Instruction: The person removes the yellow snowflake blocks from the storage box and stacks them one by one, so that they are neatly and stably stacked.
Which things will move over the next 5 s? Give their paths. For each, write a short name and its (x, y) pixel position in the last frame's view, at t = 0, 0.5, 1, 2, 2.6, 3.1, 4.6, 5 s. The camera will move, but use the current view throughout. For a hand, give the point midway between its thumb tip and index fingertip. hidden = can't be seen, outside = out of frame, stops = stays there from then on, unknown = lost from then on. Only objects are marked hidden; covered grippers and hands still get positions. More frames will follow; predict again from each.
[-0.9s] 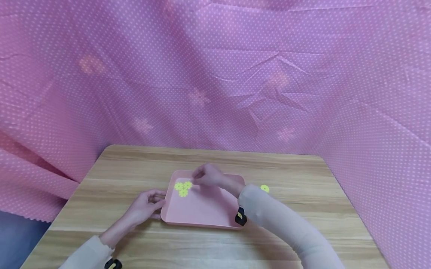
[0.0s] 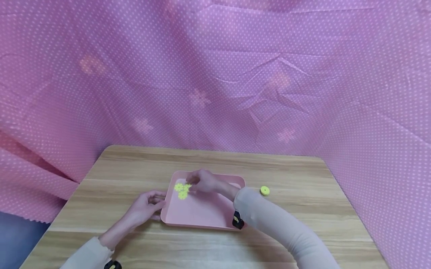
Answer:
yellow snowflake block: (187, 187) (187, 191) (188, 194) (192, 194) (198, 189) (206, 185) (254, 181) (259, 184)
right hand: (185, 186) (184, 191) (185, 194) (190, 192) (197, 186) (205, 183) (254, 179) (259, 183)

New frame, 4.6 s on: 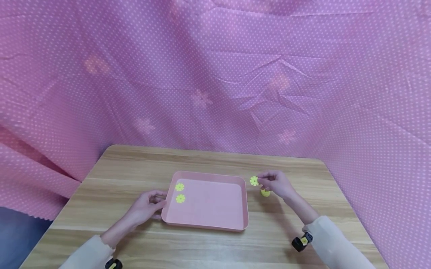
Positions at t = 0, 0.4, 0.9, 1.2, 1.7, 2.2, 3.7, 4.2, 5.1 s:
yellow snowflake block: (254, 181) (260, 184) (262, 187) (263, 188) (264, 189) (266, 190) hidden (263, 185) (263, 185)
left hand: (164, 199) (164, 199) (164, 198) (165, 198) (164, 198) (164, 199) (165, 181) (165, 181) (168, 196)
right hand: (254, 179) (259, 183) (261, 185) (263, 186) (264, 187) (266, 188) (244, 169) (219, 170) (193, 188)

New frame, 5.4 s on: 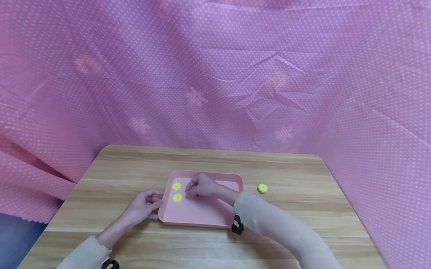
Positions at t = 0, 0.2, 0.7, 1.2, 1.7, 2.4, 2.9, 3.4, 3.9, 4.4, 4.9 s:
yellow snowflake block: (178, 198) (178, 198) (178, 198) (177, 198) (178, 198) (178, 200) (180, 199) (180, 198) (184, 195) (194, 188) (205, 182)
right hand: (184, 193) (181, 195) (176, 194) (176, 197) (176, 198) (176, 198) (178, 199) (180, 196) (183, 192) (193, 185) (205, 179)

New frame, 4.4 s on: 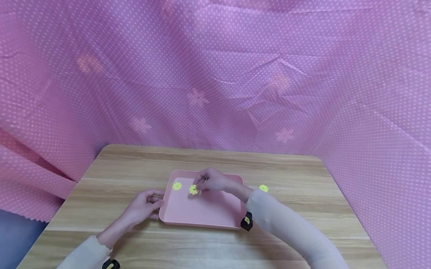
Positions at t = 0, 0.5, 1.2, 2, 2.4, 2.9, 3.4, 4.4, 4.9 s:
yellow snowflake block: (193, 190) (205, 184) (227, 184) (258, 181) (262, 184) (264, 190) stops
right hand: (193, 187) (204, 182) (227, 182) (257, 180) (262, 183) (264, 188) (265, 193) (263, 192) (262, 185)

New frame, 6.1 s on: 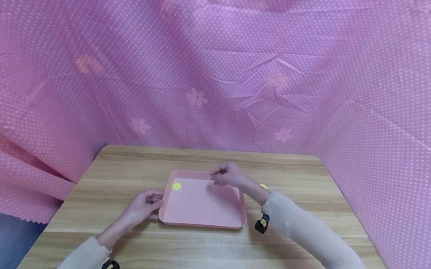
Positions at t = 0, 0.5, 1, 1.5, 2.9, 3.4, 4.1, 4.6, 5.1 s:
yellow snowflake block: (176, 186) (176, 186) (176, 186) (176, 186) (173, 190) (175, 190) (181, 186) (189, 180) (200, 175)
right hand: (209, 177) (193, 181) (183, 184) (177, 188) (171, 190) (174, 189) (181, 185) (189, 179) (200, 174)

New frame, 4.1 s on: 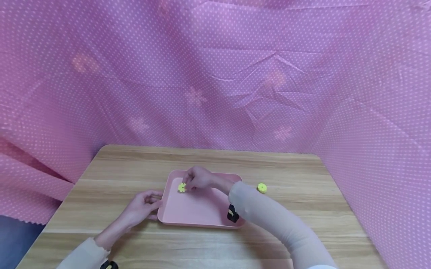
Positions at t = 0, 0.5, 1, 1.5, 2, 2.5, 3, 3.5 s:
yellow snowflake block: (182, 188) (191, 181) (201, 176) (218, 171) (237, 170) (250, 171) (256, 168) (258, 172)
left hand: (160, 199) (162, 196) (162, 195) (162, 194) (162, 195) (162, 195) (164, 190) (163, 188)
right hand: (183, 187) (191, 180) (202, 174) (218, 170) (237, 169) (250, 170) (256, 167) (257, 172)

